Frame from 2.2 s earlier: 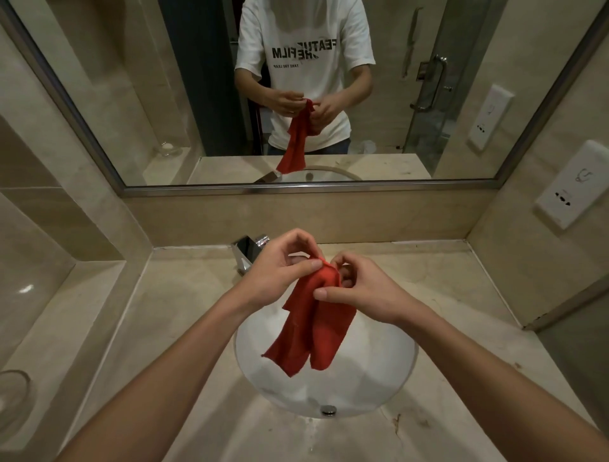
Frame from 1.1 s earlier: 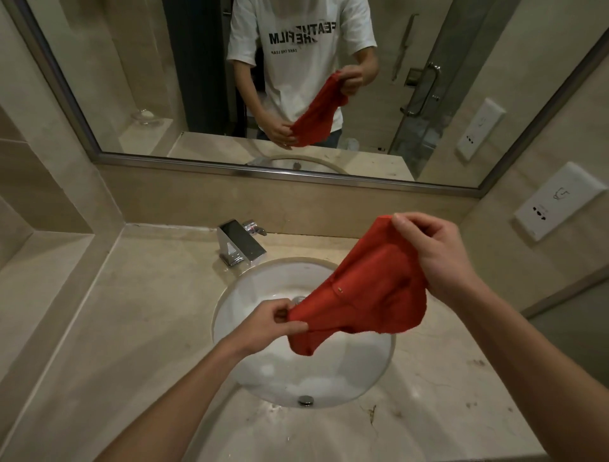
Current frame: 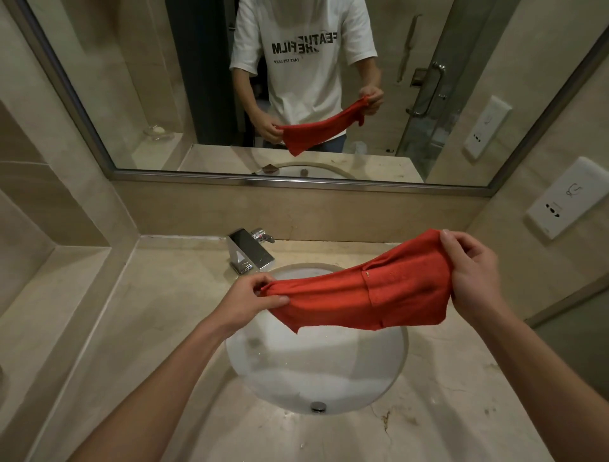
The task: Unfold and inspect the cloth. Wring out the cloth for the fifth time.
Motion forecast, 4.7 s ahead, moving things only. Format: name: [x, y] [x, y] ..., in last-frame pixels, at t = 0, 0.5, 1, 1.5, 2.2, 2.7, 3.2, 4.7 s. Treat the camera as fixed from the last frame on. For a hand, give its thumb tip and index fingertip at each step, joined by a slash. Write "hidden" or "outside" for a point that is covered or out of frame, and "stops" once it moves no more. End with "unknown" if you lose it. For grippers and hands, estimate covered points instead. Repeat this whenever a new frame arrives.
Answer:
red cloth: [366, 293] [338, 324] [330, 331] [331, 347] [307, 297] [325, 307] [327, 312] [320, 332]
left hand: [287, 303]/[281, 293] [287, 278]/[283, 282] [321, 281]/[321, 291] [342, 295]/[329, 301] [315, 263]/[312, 256] [302, 277]/[297, 270] [310, 309]/[309, 282] [300, 313]/[296, 317]
right hand: [442, 227]/[433, 236] [410, 268]/[405, 278] [342, 286]/[336, 288] [345, 295]/[325, 306] [338, 295]/[339, 278] [352, 272]/[353, 281] [360, 279]/[354, 275] [343, 312]/[334, 323]

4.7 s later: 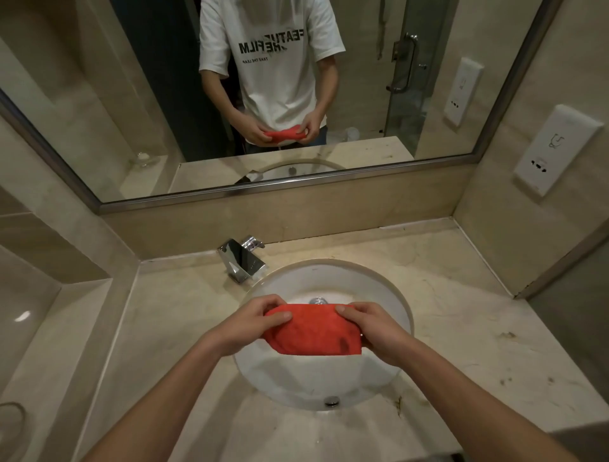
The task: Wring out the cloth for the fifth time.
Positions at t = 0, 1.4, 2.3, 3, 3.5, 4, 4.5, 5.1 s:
red cloth: [314, 330] [316, 304] [313, 294] [313, 310] [326, 296] [330, 290] [319, 313] [329, 287]
left hand: [292, 314]/[288, 319] [318, 281]/[312, 283] [318, 229]/[321, 247] [303, 283]/[303, 293] [309, 242]/[313, 251] [341, 243]/[342, 254] [303, 288]/[303, 295] [316, 226]/[323, 237]
right hand: [334, 307]/[328, 319] [313, 330]/[323, 322] unknown

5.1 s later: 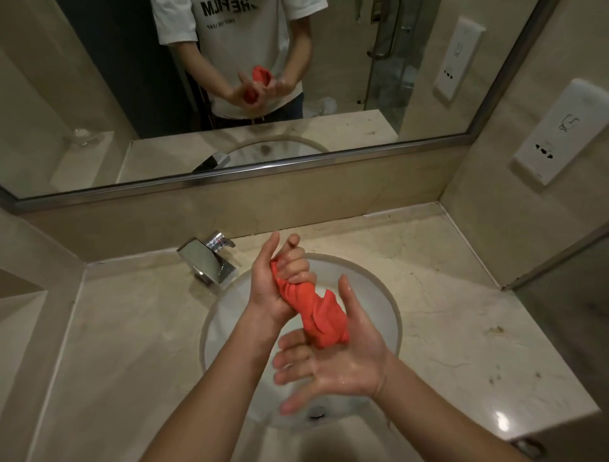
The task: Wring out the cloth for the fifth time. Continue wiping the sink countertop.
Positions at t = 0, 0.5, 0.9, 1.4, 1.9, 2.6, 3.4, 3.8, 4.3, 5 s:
red cloth: [312, 307] [299, 335] [294, 326] [296, 321] [310, 349] [260, 378] [114, 423] [132, 444] [120, 440] [141, 426]
left hand: [295, 232]/[304, 244] [306, 274]/[308, 292] [283, 272]/[290, 297] [284, 268]/[293, 296] [300, 317]/[307, 355] [256, 345]/[266, 344] [97, 398]/[102, 392] [102, 414]/[112, 426] [100, 461]/[88, 427] [115, 435]/[111, 435]

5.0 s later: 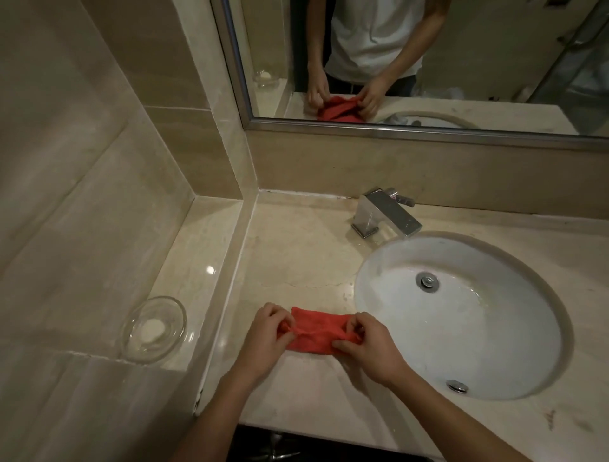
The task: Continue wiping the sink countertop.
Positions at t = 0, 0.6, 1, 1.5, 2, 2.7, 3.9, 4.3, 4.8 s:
red cloth: [318, 331] [317, 325] [317, 277] [315, 256] [308, 260] [288, 234] [264, 325] [274, 288] [331, 384]
left hand: [294, 331]/[295, 329] [322, 360]/[319, 328] [325, 303]/[319, 277] [321, 275]/[317, 256] [310, 283]/[307, 266] [289, 249]/[287, 233] [270, 356]/[259, 331] [277, 307]/[270, 285] [341, 432]/[330, 395]
right hand: [334, 342]/[351, 337] [321, 350]/[334, 320] [318, 299]/[332, 274] [315, 267]/[331, 249] [311, 270]/[324, 251] [291, 241]/[303, 231] [281, 351]/[284, 329] [283, 306]/[294, 287] [346, 421]/[352, 394]

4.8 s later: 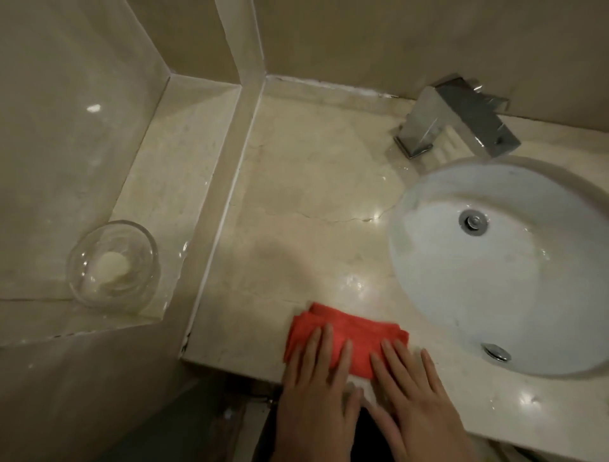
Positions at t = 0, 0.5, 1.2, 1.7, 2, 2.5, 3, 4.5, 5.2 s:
red cloth: [346, 340] [343, 202] [375, 169] [405, 164] [407, 159] [371, 153] [363, 209] [509, 208] [352, 306]
left hand: [354, 394]/[343, 349] [349, 235]/[340, 214] [373, 206]/[374, 184] [405, 194]/[403, 176] [411, 195]/[407, 169] [369, 172]/[367, 156] [339, 196]/[333, 172] [463, 228]/[476, 201] [334, 289]/[346, 269]
right hand: [364, 391]/[371, 353] [360, 221]/[362, 206] [388, 184]/[399, 173] [418, 175]/[431, 156] [429, 167]/[430, 152] [378, 183]/[390, 163] [394, 193]/[412, 198] [522, 192]/[514, 188] [413, 280]/[407, 298]

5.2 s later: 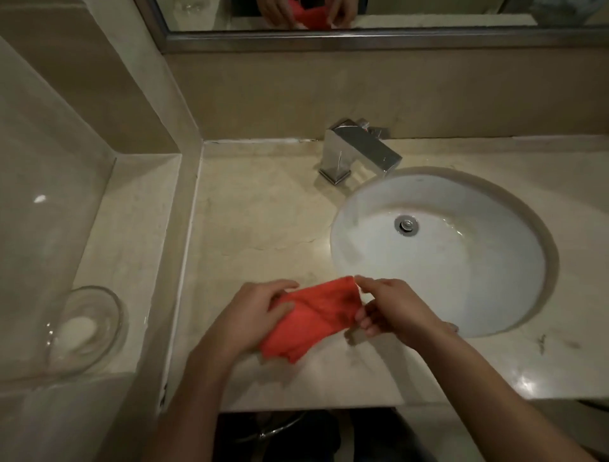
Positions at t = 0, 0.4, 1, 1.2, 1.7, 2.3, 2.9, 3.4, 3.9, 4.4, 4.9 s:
red cloth: [311, 315] [294, 308] [318, 318] [369, 395] [422, 404] [475, 407] [555, 379] outside outside outside [566, 175]
left hand: [292, 304]/[299, 284] [296, 337]/[286, 301] [319, 350]/[309, 302] [373, 439]/[364, 375] [418, 449]/[419, 389] [496, 456]/[467, 390] [544, 413]/[537, 364] outside outside outside [573, 185]/[541, 167]
right hand: [355, 279]/[357, 297] [306, 329]/[305, 293] [317, 350]/[330, 300] [370, 444]/[382, 377] [433, 457]/[437, 388] [485, 450]/[484, 387] [608, 422]/[573, 362] outside outside outside [591, 177]/[570, 167]

